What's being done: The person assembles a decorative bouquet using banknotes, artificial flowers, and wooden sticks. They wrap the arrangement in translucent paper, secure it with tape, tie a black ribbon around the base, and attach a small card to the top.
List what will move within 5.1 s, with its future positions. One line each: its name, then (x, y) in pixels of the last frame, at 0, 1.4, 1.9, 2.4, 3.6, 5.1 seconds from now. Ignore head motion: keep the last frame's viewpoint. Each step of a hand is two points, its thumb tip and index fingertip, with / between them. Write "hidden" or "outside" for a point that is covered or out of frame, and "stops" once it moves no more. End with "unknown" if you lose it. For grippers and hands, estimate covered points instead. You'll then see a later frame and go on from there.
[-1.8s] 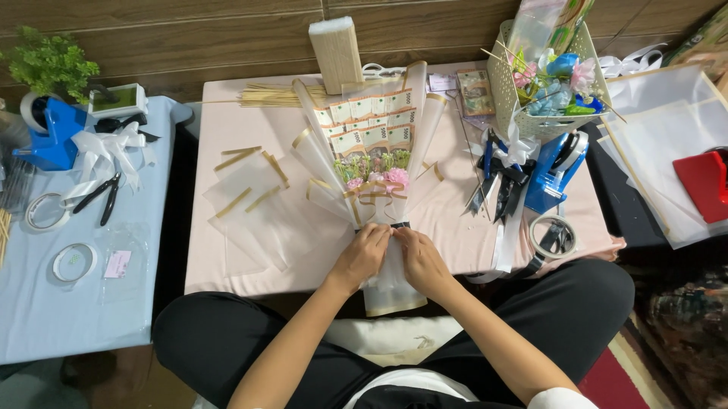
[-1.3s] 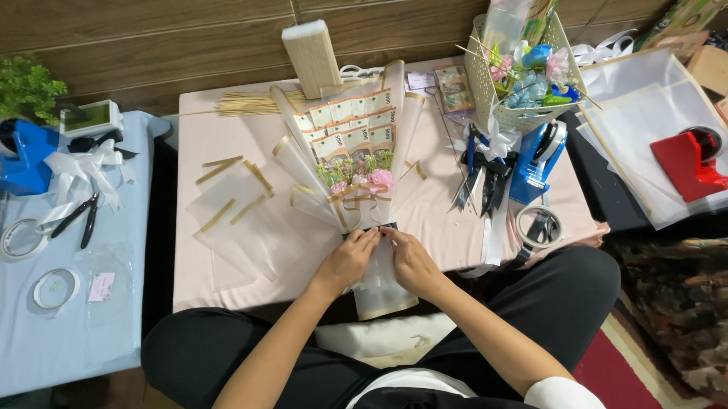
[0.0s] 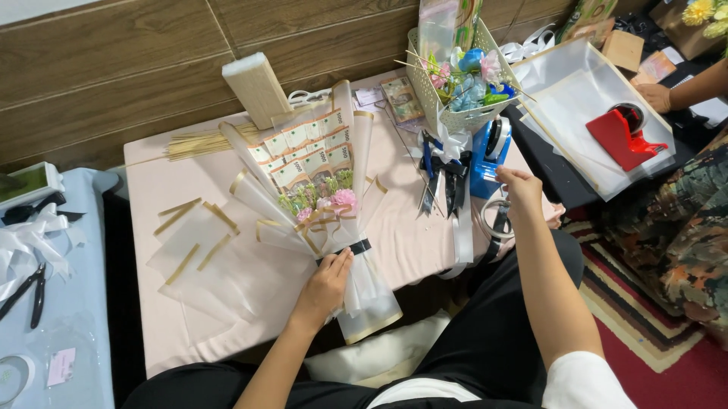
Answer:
black ribbon bow: (453, 176) (453, 176) (453, 176) (453, 176) (453, 176) (439, 169)
piece of clear tape: (493, 177) (352, 249) (352, 248) (351, 247) (358, 247) hidden
left hand: (340, 270)/(350, 255) (340, 270)/(346, 260) (339, 268)/(346, 259) (337, 268)/(337, 270) (340, 266)/(351, 251) (339, 270)/(352, 254)
right hand: (497, 168)/(499, 172) (352, 257)/(363, 244) (355, 250)/(365, 240) (352, 247)/(367, 231) (358, 251)/(371, 249) (447, 180)/(454, 170)

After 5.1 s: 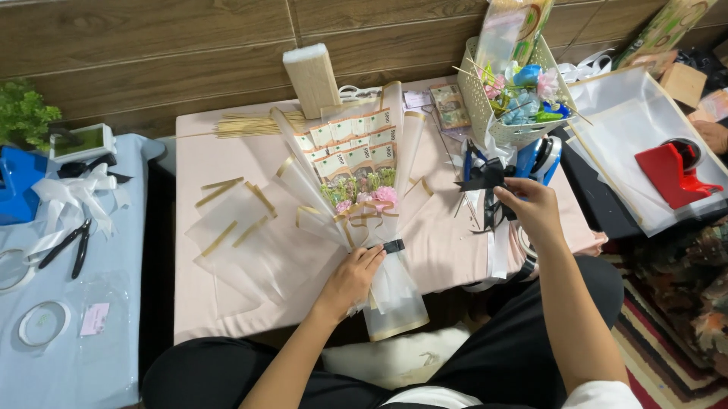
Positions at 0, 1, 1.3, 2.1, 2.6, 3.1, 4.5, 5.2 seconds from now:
wrapped banknote and flower bouquet: (363, 202) (361, 203) (360, 202) (365, 203) (362, 203) (343, 205) stops
black ribbon bow: (487, 181) (364, 256) (367, 253) (373, 250) (372, 250) (367, 263) (355, 259) (355, 259)
heart-topped wire card holder: (448, 158) (448, 158) (448, 158) (448, 158) (448, 158) (448, 158) (430, 209) (325, 257)
left hand: (370, 268)/(384, 254) (369, 256)/(360, 254) (368, 249)/(359, 255) (368, 249)/(332, 247) (378, 246)/(356, 252) (380, 249)/(343, 231) (332, 253)/(287, 242) (318, 246)/(321, 240)
right hand: (494, 193)/(501, 184) (380, 251)/(380, 243) (380, 246)/(389, 243) (381, 246)/(412, 226) (378, 250)/(399, 234) (404, 222)/(407, 211) (436, 237)/(428, 230) (434, 140)/(433, 132)

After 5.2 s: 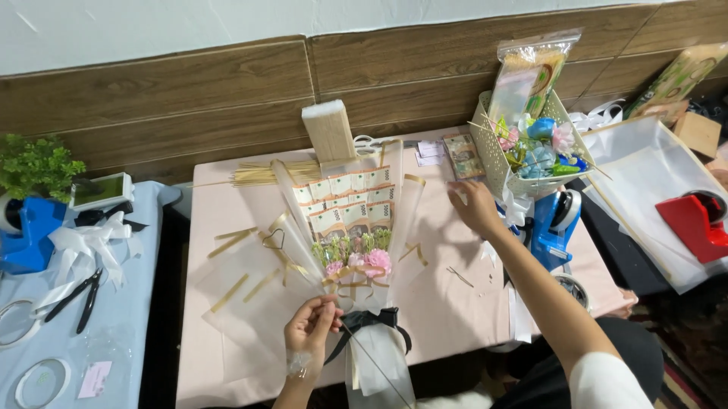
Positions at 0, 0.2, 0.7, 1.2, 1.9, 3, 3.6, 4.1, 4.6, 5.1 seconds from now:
heart-topped wire card holder: (340, 319) (324, 313) (289, 295) (310, 310) (313, 353) (315, 370) (315, 369) (319, 368) (325, 365) (344, 376)
small lilac card: (432, 149) (432, 149) (433, 147) (445, 164) (380, 278) (371, 299) (369, 300) (362, 307) (360, 312) (312, 277)
left hand: (332, 306)/(335, 299) (320, 303)/(312, 278) (293, 296)/(298, 276) (313, 302)/(320, 284) (329, 313)/(345, 302) (350, 318)/(358, 312) (351, 319)/(360, 315) (354, 319)/(362, 315) (358, 320)/(362, 322) (324, 306)/(330, 291)
right hand: (449, 192)/(448, 183) (436, 163)/(433, 146) (434, 145)/(440, 139) (452, 156)/(452, 153) (387, 285)/(385, 267) (377, 304)/(377, 293) (377, 305)/(375, 294) (377, 308)/(371, 296) (373, 315)/(367, 301) (348, 404)/(344, 383)

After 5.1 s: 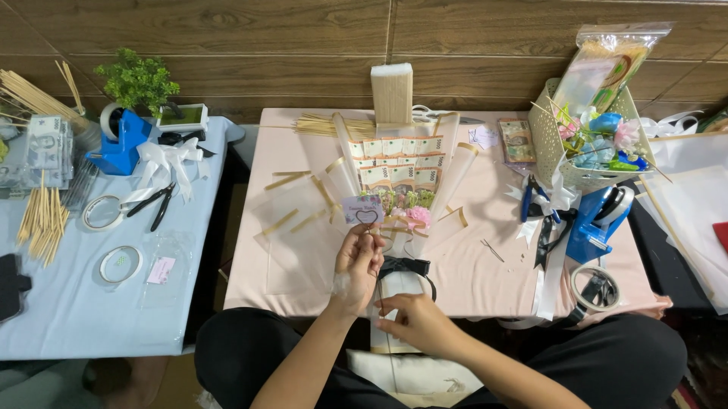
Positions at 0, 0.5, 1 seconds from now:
heart-topped wire card holder: (379, 298) (483, 247) (498, 235)
small lilac card: (363, 210) (518, 137) (542, 135)
left hand: (370, 238)/(377, 226) (392, 261)/(354, 256) (413, 261)/(379, 254)
right hand: (377, 324)/(374, 310) (475, 262)/(468, 255) (493, 241)/(487, 234)

